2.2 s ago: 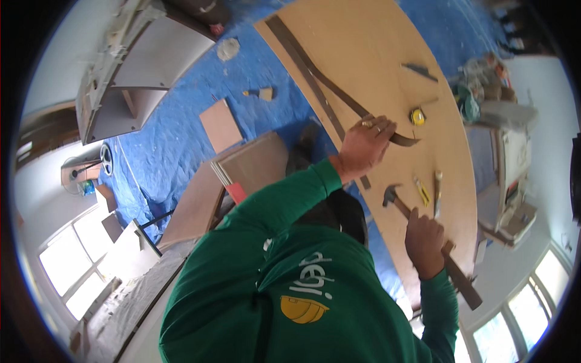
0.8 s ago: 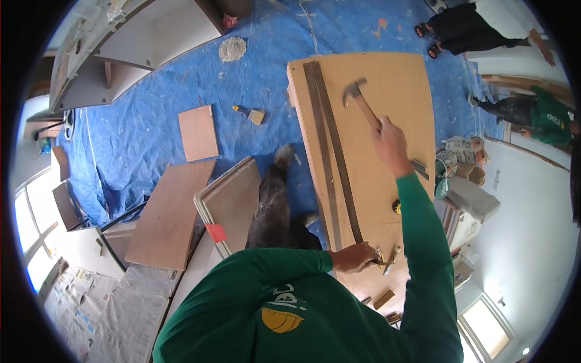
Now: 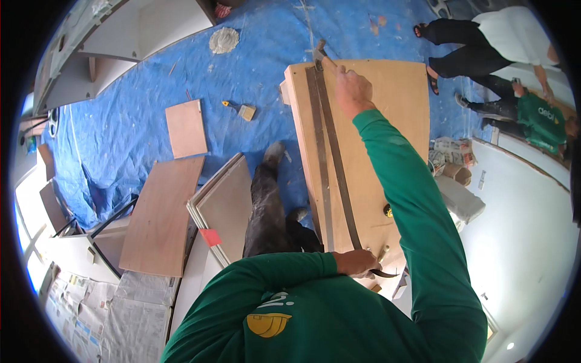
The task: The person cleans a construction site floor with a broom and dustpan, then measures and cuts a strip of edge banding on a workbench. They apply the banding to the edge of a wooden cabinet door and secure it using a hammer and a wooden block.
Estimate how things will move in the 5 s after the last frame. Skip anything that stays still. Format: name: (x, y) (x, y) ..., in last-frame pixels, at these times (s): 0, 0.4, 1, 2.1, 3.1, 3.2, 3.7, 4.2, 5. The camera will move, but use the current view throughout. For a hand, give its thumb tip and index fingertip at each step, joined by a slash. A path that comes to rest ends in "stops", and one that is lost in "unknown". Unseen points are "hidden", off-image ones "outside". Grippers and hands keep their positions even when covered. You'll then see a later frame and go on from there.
claw hammer with wooden handle: (352, 87) (374, 61) (424, 136) (364, 289) (359, 262) (358, 258) (353, 263) (352, 261) (357, 253)
long brown edge banding strip: (340, 168) (338, 168) (315, 153) (388, 257) (391, 247) (393, 243) (404, 225) (381, 242) (382, 228)
left hand: (370, 280)/(375, 272) (366, 279)/(369, 276) (364, 268)/(361, 262) (383, 262)/(375, 256) (390, 239)/(384, 240) (391, 235)/(385, 236) (395, 225)/(392, 222) (384, 226)/(380, 227) (392, 225)/(388, 228)
right hand: (343, 80)/(343, 73) (339, 55)/(338, 51) (418, 140)/(417, 129) (363, 285)/(367, 275) (358, 252)/(366, 251) (358, 245)/(364, 247) (357, 250)/(355, 254) (351, 254)/(352, 258) (355, 249)/(356, 257)

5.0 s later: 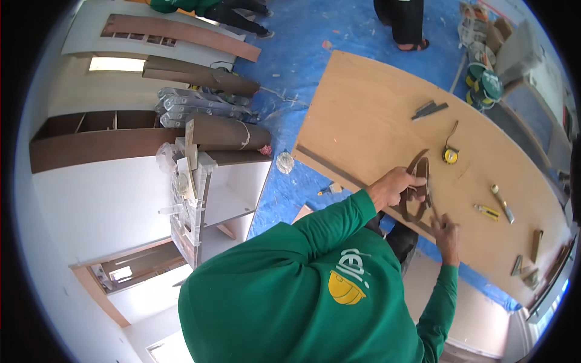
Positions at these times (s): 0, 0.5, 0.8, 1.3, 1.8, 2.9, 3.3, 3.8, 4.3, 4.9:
claw hammer with wooden handle: (439, 223) (444, 219) (451, 235) (444, 209) (447, 208) (475, 244) (477, 248) (483, 258) (481, 262) (474, 266)
long brown edge banding strip: (413, 186) (413, 162) (412, 158) (431, 156) (433, 159) (427, 183) (442, 201) (446, 221) (437, 214) (439, 214)
left hand: (420, 175)/(422, 180) (401, 164)/(400, 166) (411, 175)/(410, 170) (419, 202)/(419, 197) (417, 176)/(414, 164) (402, 216)/(399, 217) (411, 241)/(437, 221) (418, 233)/(434, 219) (411, 230)/(423, 218) (412, 246)/(420, 240)
right hand: (433, 221)/(442, 227) (440, 220)/(445, 229) (444, 229)/(444, 241) (429, 193)/(427, 195) (433, 201)/(434, 208) (448, 234)/(457, 232) (458, 236)/(466, 232) (461, 247)/(468, 246) (459, 252)/(465, 248) (451, 261)/(462, 259)

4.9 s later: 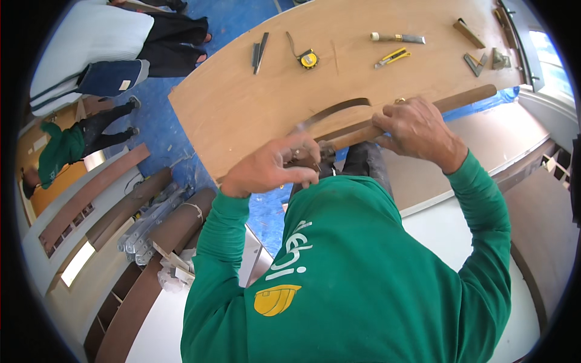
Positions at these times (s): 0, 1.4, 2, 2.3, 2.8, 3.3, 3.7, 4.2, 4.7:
claw hammer with wooden handle: (407, 118) (375, 104) (393, 112) (393, 112) hidden hidden hidden hidden hidden
long brown edge banding strip: (307, 124) (320, 180) (364, 188) (473, 136) (531, 172) (545, 169) (570, 211) hidden hidden
left hand: (314, 173)/(318, 160) (245, 165)/(239, 172) (345, 46)/(354, 50) outside unknown
right hand: (382, 137)/(388, 125) (357, 111)/(360, 108) (350, 141)/(324, 150) (474, 178)/(464, 178) (516, 229)/(513, 224) (529, 227)/(521, 224) (535, 268)/(528, 269) unknown

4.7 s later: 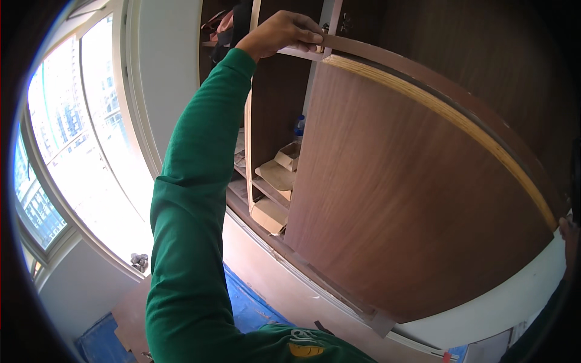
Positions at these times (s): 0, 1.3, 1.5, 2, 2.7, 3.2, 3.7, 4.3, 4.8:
long brown edge banding strip: (472, 104) (498, 141) (498, 142) (500, 142) (490, 126) (476, 111) (477, 120) (479, 124) (475, 117)
left hand: (320, 39)/(320, 36) (309, 46)/(310, 44) (308, 46)/(309, 44) (304, 43)/(305, 43) (317, 42)/(317, 42) (321, 41)/(320, 39) (328, 53)/(326, 51) stops
right hand: (563, 220)/(562, 227) (560, 227)/(561, 227) (560, 228)/(561, 227) (560, 225)/(560, 225) (567, 231)/(564, 229) (568, 227)/(567, 227) (569, 233)/(569, 232) (568, 232)/(569, 233) unknown

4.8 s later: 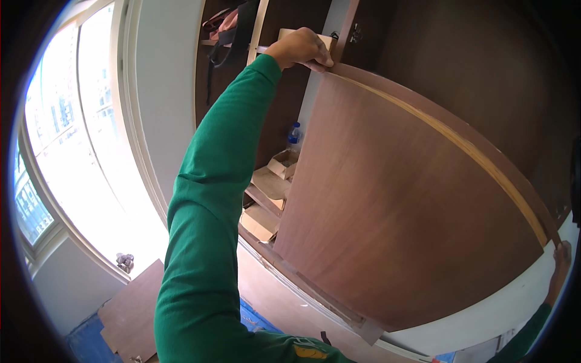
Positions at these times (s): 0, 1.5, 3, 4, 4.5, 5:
long brown edge banding strip: (472, 134) (468, 136) (494, 166) (474, 152) (476, 152) (491, 165)
left hand: (331, 62)/(330, 61) (337, 67)/(337, 61) (303, 52)/(293, 55) (318, 59)/(313, 57) (322, 58)/(322, 49) (461, 138)/(463, 127)

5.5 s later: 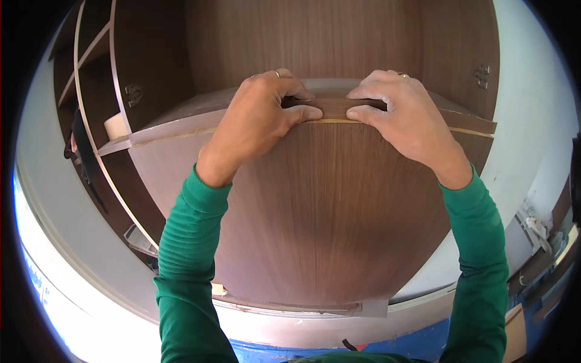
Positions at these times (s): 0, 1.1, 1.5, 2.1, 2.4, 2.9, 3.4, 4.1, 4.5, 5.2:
long brown edge banding strip: (327, 108) (390, 111) (404, 105) (371, 107) (365, 113) (313, 108) (270, 112) (223, 118) (222, 117) (210, 114)
left hand: (313, 114)/(305, 101) (375, 111)/(370, 94) (429, 119)/(414, 99) (366, 111)/(352, 94) (310, 111)/(290, 91) (260, 136)/(254, 120) (219, 117)/(219, 106) (179, 124)/(179, 117) (168, 131)/(171, 116) (182, 127)/(181, 115)
right hand: (356, 109)/(364, 101) (454, 113)/(456, 104) (491, 127)/(484, 122) (483, 124)/(484, 131) (493, 132)/(495, 123) (406, 110)/(408, 99) (313, 105)/(316, 98) (226, 116)/(237, 110) (213, 120)/(231, 111) (187, 124)/(204, 113)

